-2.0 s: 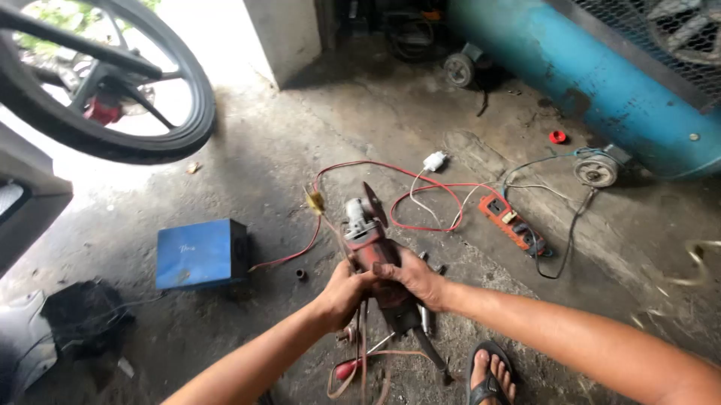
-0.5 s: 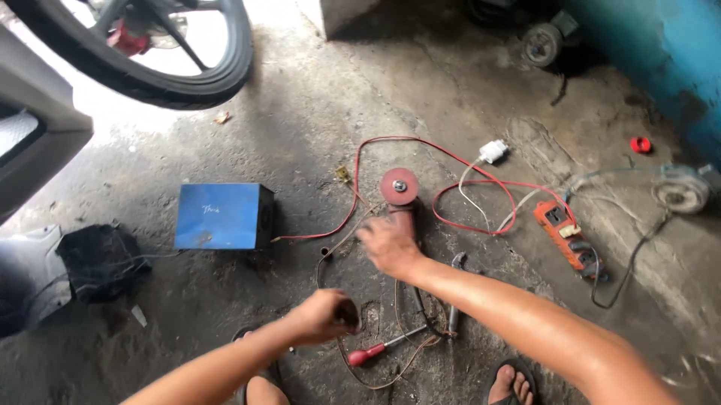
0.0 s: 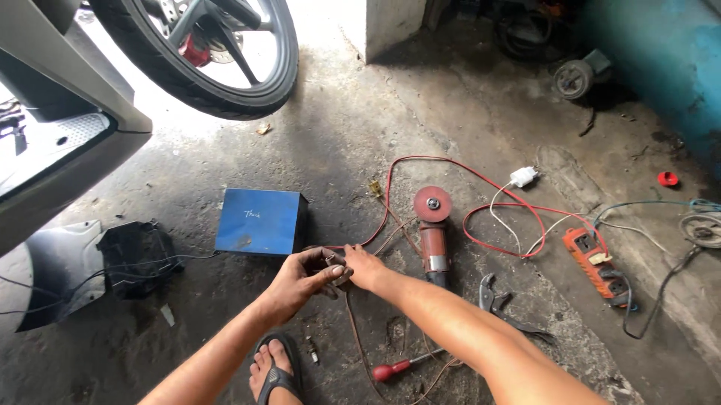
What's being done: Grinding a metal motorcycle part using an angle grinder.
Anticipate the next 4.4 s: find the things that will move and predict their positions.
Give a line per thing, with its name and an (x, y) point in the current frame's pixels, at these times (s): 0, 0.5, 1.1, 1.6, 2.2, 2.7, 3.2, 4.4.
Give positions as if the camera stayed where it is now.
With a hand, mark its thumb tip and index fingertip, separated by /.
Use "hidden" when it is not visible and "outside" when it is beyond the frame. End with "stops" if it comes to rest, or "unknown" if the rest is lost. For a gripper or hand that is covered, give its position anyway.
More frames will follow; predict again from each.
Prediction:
silver locking pliers: (492, 306) (492, 306) (492, 306) (495, 306) (595, 273) (582, 287) (520, 274) (543, 295)
round metal part with protruding tube: (331, 268) (378, 277) (429, 292) (449, 294) (458, 244) (513, 272) (477, 266) (506, 290)
left hand: (340, 268)/(343, 266) (378, 276)/(384, 271) (427, 289)/(430, 286) (445, 295)/(445, 288) (461, 247)/(467, 237) (524, 274)/(534, 276) (475, 261)/(485, 260) (516, 295)/(520, 295)
right hand: (340, 272)/(347, 251) (425, 278)/(428, 264) (476, 297)/(488, 288) (472, 317)/(497, 296) (567, 304)/(569, 276) (573, 292)/(555, 310) (532, 312)/(539, 313) (528, 355)/(527, 322)

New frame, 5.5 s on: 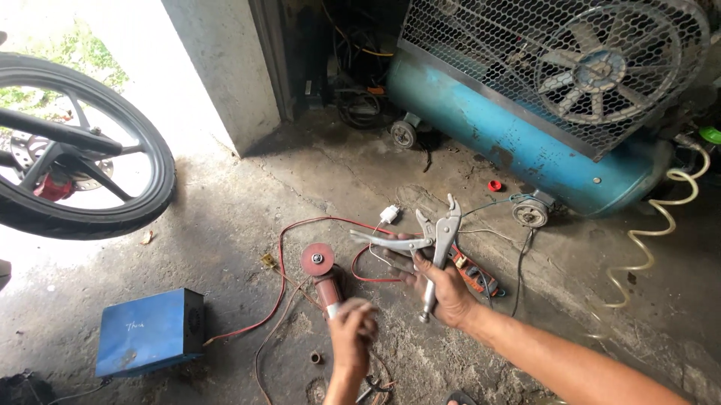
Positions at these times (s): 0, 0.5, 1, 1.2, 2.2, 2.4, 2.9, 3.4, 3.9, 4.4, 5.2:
silver locking pliers: (439, 245) (435, 247) (431, 250) (428, 253) (407, 280) (397, 279) (379, 318) (377, 319) (401, 280) (419, 256) (404, 271)
round metal part with protruding tube: (366, 324) (392, 321) (402, 319) (395, 316) (353, 310) (353, 303) (350, 298) (350, 297) (387, 248) (408, 223) (387, 243)
left hand: (364, 303)/(371, 302) (413, 318)/(418, 320) (423, 323)/(413, 319) (425, 326)/(413, 319) (344, 289)/(353, 303) (331, 298)/(344, 304) (342, 296)/(342, 295) (346, 301)/(341, 303) (361, 308)/(354, 302) (401, 324)/(417, 328) (404, 330)/(424, 328)
right hand: (415, 256)/(400, 239) (408, 255)/(393, 237) (405, 264)/(388, 251) (402, 266)/(385, 250) (391, 303)/(373, 286) (388, 304)/(374, 290) (378, 351)/(376, 354) (383, 349)/(379, 336) (386, 298)/(381, 293) (400, 263)/(398, 255) (392, 274)/(395, 263)

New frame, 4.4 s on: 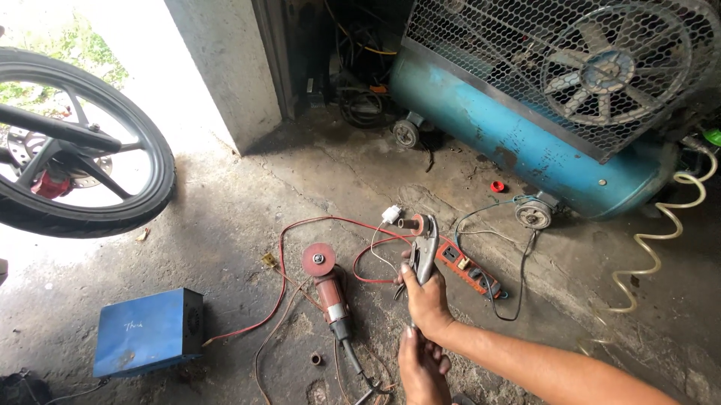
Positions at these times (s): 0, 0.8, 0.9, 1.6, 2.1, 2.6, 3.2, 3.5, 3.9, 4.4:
silver locking pliers: (424, 259) (409, 274) (408, 274) (416, 273) (417, 272) (420, 267) (414, 281) (408, 287) (376, 300) (243, 381)
round metal part with protruding tube: (413, 225) (392, 246) (388, 246) (401, 244) (401, 246) (404, 240) (399, 252) (392, 260) (351, 277) (233, 349)
left hand: (405, 328)/(421, 332) (408, 333)/(428, 331) (407, 332)/(421, 345) (409, 333)/(423, 347) (413, 342)/(434, 349) (412, 336)/(430, 341) (442, 345)/(416, 322) (433, 347)/(417, 338) (396, 356)/(388, 328) (259, 345)/(234, 351)
right hand: (405, 266)/(403, 257) (397, 278)/(400, 266) (397, 279)/(400, 267) (401, 279)/(402, 272) (400, 281)/(399, 282) (401, 277)/(399, 279) (397, 291)/(401, 298) (389, 300)/(395, 309) (366, 312)/(371, 318) (322, 322)/(337, 308)

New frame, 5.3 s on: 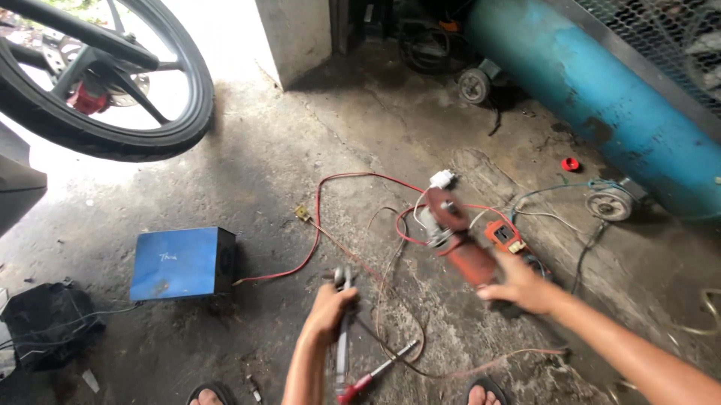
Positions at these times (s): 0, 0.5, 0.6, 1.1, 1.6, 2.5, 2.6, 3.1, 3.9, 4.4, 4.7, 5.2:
red angle grinder: (467, 256) (501, 280) (492, 291) (465, 300) (449, 298) (413, 301) stops
silver locking pliers: (341, 318) (435, 348) (404, 336) (300, 335) (307, 329) (307, 308) (309, 307) (307, 320) (360, 323) stops
round metal part with protruding tube: (339, 278) (444, 310) (408, 306) (321, 295) (329, 290) (314, 283) (316, 284) (340, 288) (392, 303) stops
small metal sleeve: (347, 315) (347, 315) (347, 315) (347, 315) (347, 315) (374, 292) (377, 290) (396, 274) (404, 290) stops
left hand: (358, 294)/(354, 290) (459, 335)/(441, 314) (420, 324)/(406, 306) (328, 313)/(310, 292) (333, 310)/(317, 286) (318, 306)/(321, 287) (323, 306)/(323, 285) (338, 313)/(335, 294) (389, 330)/(389, 308) stops
right hand: (480, 293)/(472, 258) (502, 319)/(499, 275) (494, 326)/(494, 282) (474, 335)/(483, 290) (460, 330)/(471, 299) (359, 329)/(338, 320) (356, 330)/(336, 324) (388, 285)/(389, 274) (410, 296)/(405, 281) (414, 299)/(409, 287) stops

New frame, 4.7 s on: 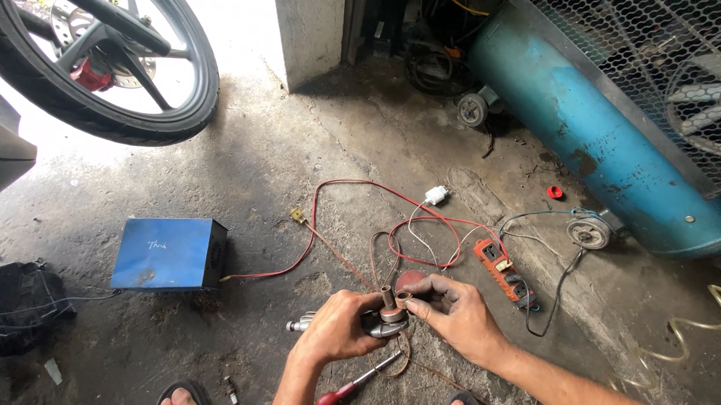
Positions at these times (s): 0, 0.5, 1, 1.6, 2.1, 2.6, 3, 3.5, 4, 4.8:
silver locking pliers: (355, 326) (354, 327) (353, 329) (352, 328) (354, 329) (354, 328) (352, 328) (345, 329) (334, 332) (335, 333)
round metal part with protruding tube: (392, 312) (390, 312) (391, 313) (390, 314) (390, 314) (389, 313) (387, 313) (382, 313) (375, 313) (374, 314)
small metal sleeve: (403, 298) (401, 298) (402, 300) (401, 300) (401, 300) (400, 300) (399, 300) (393, 298) (386, 299) (385, 299)
left hand: (386, 335)/(384, 312) (389, 338)/(386, 312) (391, 340)/(386, 313) (390, 341)/(385, 315) (394, 346)/(393, 315) (394, 347)/(391, 315) (393, 347)/(391, 314) (388, 349)/(385, 312) (382, 351)/(375, 314) (380, 351)/(376, 313)
right hand: (411, 305)/(407, 295) (410, 308)/(406, 297) (409, 309)/(407, 298) (409, 308)/(407, 297) (409, 307)/(405, 295) (408, 307)/(405, 295) (407, 307)/(405, 297) (400, 307)/(397, 296) (393, 307)/(389, 297) (391, 306)/(389, 296)

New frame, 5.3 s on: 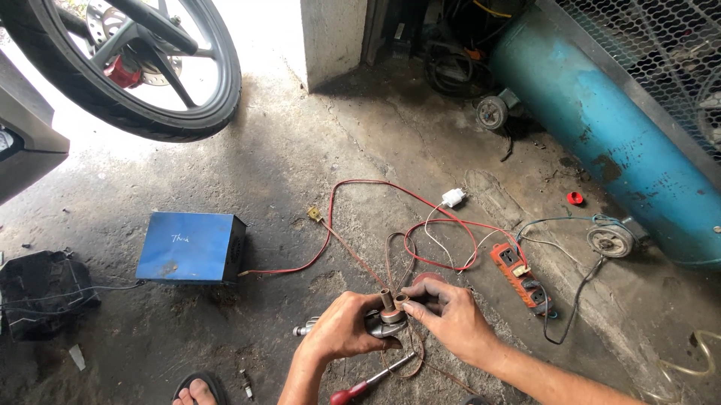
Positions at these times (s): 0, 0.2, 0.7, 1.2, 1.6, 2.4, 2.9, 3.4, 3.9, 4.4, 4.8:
red angle grinder: (437, 292) (437, 292) (437, 292) (437, 292) (437, 292) (437, 292) (620, 323) (502, 314) (321, 303) (463, 321) (690, 384)
silver locking pliers: (358, 328) (358, 329) (331, 330) (323, 339) (325, 336) (368, 326) stops
round metal part with protruding tube: (391, 314) (390, 314) (365, 296) (348, 309) (351, 306) (363, 305) stops
small metal sleeve: (401, 298) (401, 298) (395, 294) (375, 323) (368, 327) (367, 338) stops
left hand: (396, 351)/(392, 312) (395, 350)/(390, 311) (378, 328)/(361, 295) (353, 328)/(330, 300) (350, 328)/(336, 303) (343, 306)/(338, 281) (397, 317)/(403, 319) (421, 318)/(410, 275) (300, 312)/(303, 290) (386, 324)/(402, 294) (475, 364)/(498, 334)
right hand: (407, 306)/(404, 295) (406, 306)/(403, 296) (390, 295)/(388, 282) (375, 329)/(378, 322) (369, 333)/(371, 319) (493, 361)/(496, 356) (458, 337)/(477, 304) (436, 324)/(428, 284) (349, 265)/(356, 245) (423, 342)/(414, 329) (513, 301)/(501, 285)

